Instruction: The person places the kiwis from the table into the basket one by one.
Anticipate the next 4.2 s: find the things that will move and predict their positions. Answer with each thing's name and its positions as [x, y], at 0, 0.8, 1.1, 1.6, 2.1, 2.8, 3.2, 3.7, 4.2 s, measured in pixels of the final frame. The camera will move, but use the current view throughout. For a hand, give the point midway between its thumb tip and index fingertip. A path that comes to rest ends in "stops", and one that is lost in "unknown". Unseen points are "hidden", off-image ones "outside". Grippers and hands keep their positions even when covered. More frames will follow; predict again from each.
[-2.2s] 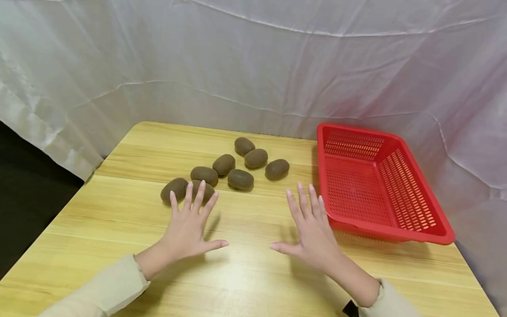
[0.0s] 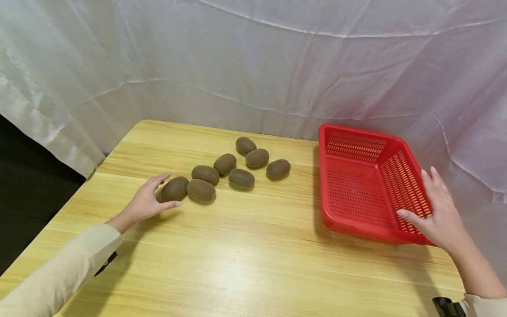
brown kiwi: [175, 189] [175, 189] [175, 189] [175, 188] [167, 180] [179, 178] [190, 182] [203, 182] [217, 181]
left hand: [177, 190] [173, 192] [173, 191] [175, 191] [165, 183] [177, 181] [188, 183] [201, 185] [217, 183]
right hand: [411, 190] [410, 196] [410, 200] [415, 207] stops

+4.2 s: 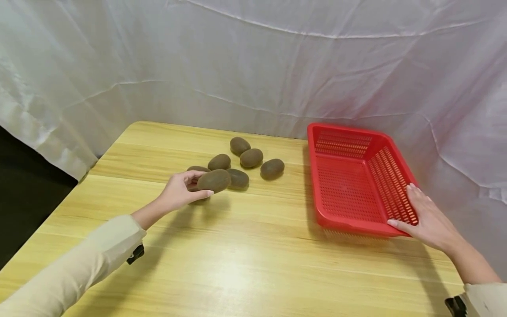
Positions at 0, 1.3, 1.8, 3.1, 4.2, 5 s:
brown kiwi: [214, 181] [249, 177] [264, 177] [304, 166] [324, 169] [328, 186]
left hand: [213, 184] [247, 180] [263, 179] [301, 167] [323, 171] [332, 187]

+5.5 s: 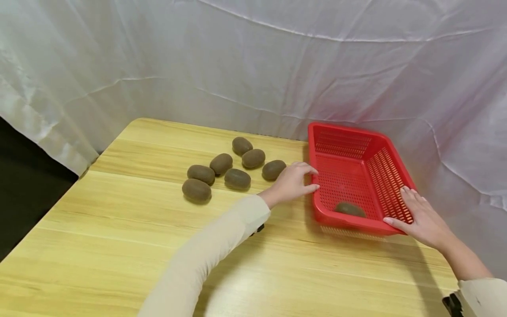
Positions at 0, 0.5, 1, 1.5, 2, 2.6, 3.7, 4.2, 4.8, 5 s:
left hand: [320, 180] [298, 181] [286, 183] [271, 188] [259, 192] [241, 192] [200, 184] [194, 186] stops

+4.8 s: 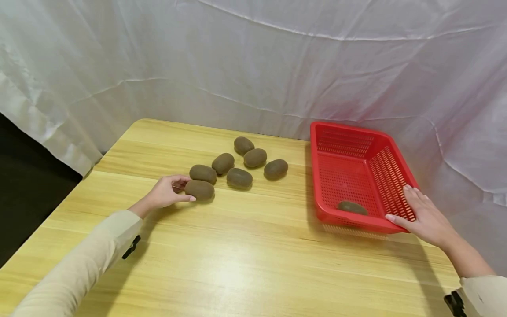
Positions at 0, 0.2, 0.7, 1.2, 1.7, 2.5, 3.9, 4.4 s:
brown kiwi: [200, 190] [199, 190] [200, 192] [203, 194] [204, 192] [204, 192] [239, 178] [260, 170]
left hand: [196, 190] [197, 189] [199, 191] [201, 193] [202, 192] [203, 191] [238, 178] [258, 170]

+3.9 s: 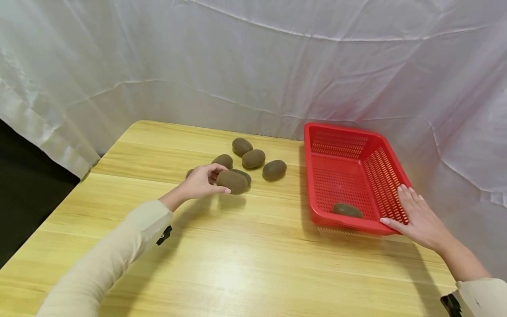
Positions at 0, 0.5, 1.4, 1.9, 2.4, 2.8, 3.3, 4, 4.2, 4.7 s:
brown kiwi: [231, 182] [253, 174] [278, 163] [292, 160] [308, 162] [318, 158] [334, 167] [332, 189] [332, 188] [321, 177]
left hand: [231, 182] [251, 173] [276, 161] [291, 158] [305, 161] [316, 157] [334, 165] [336, 189] [335, 188] [331, 169]

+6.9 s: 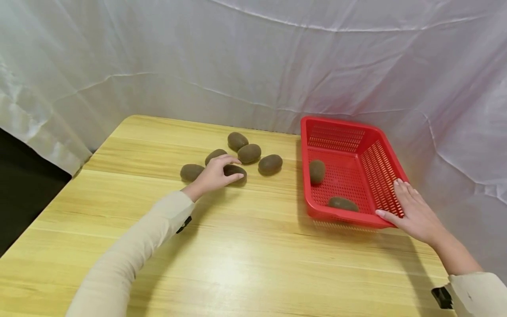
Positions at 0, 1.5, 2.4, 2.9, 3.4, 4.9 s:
brown kiwi: [234, 174] [235, 177] [238, 178] [238, 176] [238, 170] [258, 151]
left hand: [244, 170] [236, 176] [240, 178] [239, 176] [239, 170] [258, 151]

